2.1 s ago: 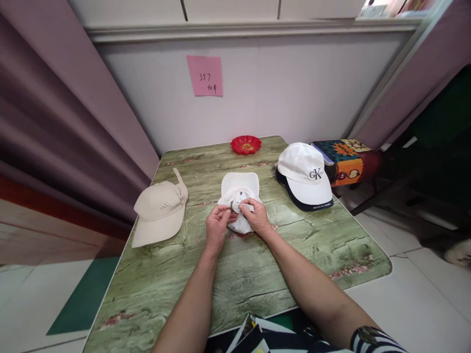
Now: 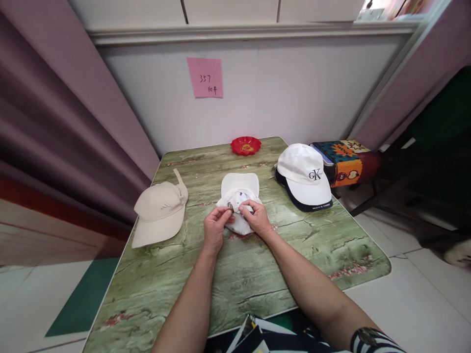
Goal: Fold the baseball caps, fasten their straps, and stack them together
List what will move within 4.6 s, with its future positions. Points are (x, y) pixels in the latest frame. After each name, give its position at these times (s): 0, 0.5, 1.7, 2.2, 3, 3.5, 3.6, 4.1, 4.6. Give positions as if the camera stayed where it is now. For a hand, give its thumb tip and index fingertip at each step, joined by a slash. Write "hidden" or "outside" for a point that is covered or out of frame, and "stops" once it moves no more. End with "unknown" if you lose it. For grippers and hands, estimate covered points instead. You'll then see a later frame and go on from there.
left hand: (231, 212)/(229, 210) (233, 212)/(231, 210) (232, 212)/(231, 210) (233, 213)/(231, 210) (234, 213)/(232, 211) (234, 213)/(235, 211) (233, 212)/(234, 210) (232, 215)/(230, 207) (224, 218)/(228, 218)
right hand: (241, 208)/(240, 210) (240, 208)/(240, 210) (241, 209)/(240, 210) (239, 210)/(240, 211) (241, 209)/(240, 212) (235, 214)/(236, 207) (234, 214)/(235, 208) (235, 215)/(235, 210) (249, 203)/(241, 206)

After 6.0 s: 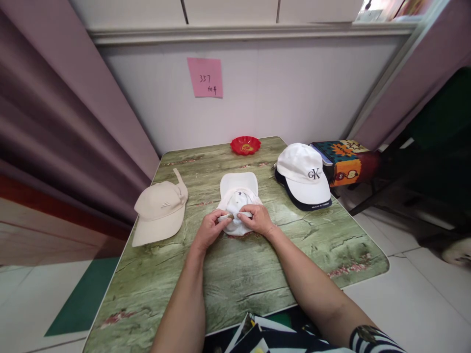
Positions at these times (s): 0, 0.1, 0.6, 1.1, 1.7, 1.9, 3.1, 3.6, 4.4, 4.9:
white baseball cap with navy polo logo: (238, 203) (238, 203) (239, 203) (238, 203) (238, 202) (238, 202) (236, 197) (235, 197) (235, 194) (234, 193)
left hand: (232, 219)/(232, 219) (232, 219)/(232, 219) (231, 219)/(232, 220) (230, 219)/(230, 221) (233, 220)/(234, 221) (232, 219)/(233, 221) (229, 212)/(229, 207) (228, 212)/(226, 206) (227, 208)/(223, 201) (227, 207)/(226, 205)
right hand: (239, 215)/(239, 218) (240, 214)/(240, 218) (241, 213)/(241, 220) (240, 214)/(240, 219) (236, 219)/(235, 217) (237, 218)/(235, 217) (246, 207)/(238, 199) (243, 206)/(237, 202) (238, 205)/(236, 204) (240, 203)/(237, 204)

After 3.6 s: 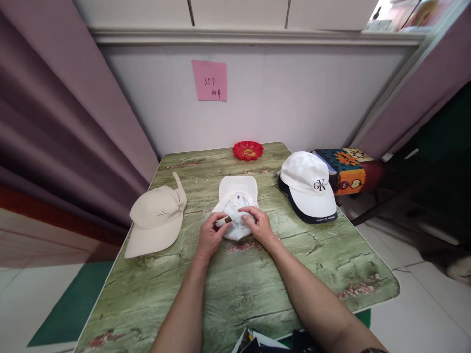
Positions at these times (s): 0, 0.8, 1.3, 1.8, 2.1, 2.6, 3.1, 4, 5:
white baseball cap with navy polo logo: (238, 207) (237, 204) (236, 202) (236, 202) (236, 203) (236, 202) (239, 203) (236, 222) (222, 228)
left hand: (230, 223)/(228, 217) (228, 219)/(225, 211) (229, 217)/(228, 215) (232, 221)/(233, 216) (231, 222)/(231, 217) (233, 221)/(233, 222) (226, 218)/(225, 223) (199, 198)/(203, 204) unknown
right hand: (245, 218)/(239, 213) (241, 216)/(238, 215) (243, 213)/(239, 214) (234, 219)/(234, 213) (234, 220)/(234, 218) (236, 220)/(236, 219) (253, 216)/(251, 212) (269, 204)/(270, 204) (255, 187)/(238, 185)

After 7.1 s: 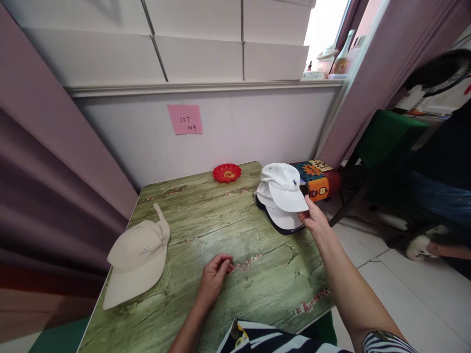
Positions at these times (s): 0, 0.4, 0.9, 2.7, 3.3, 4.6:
white baseball cap with navy polo logo: (282, 192) (280, 197) (278, 196) (282, 201) stops
beige baseball cap: (137, 260) (137, 260) (137, 260) hidden (222, 246) (224, 246)

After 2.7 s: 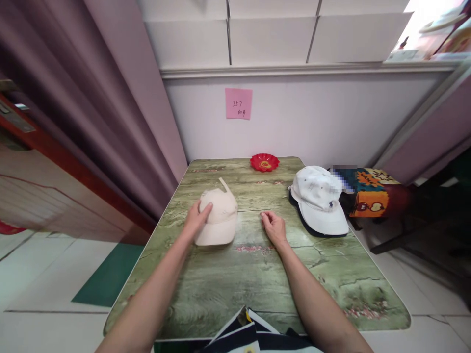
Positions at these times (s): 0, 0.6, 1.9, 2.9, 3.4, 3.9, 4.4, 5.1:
beige baseball cap: hidden (248, 222) (251, 221) (248, 211) (245, 207) (247, 205) (252, 206) (253, 206)
right hand: (263, 214)/(261, 216) (271, 210)/(267, 212) (271, 229)/(269, 215) (257, 221)/(256, 225) (255, 221)/(251, 219) (255, 220)/(252, 222) (255, 219)/(252, 220) (250, 225)/(247, 226)

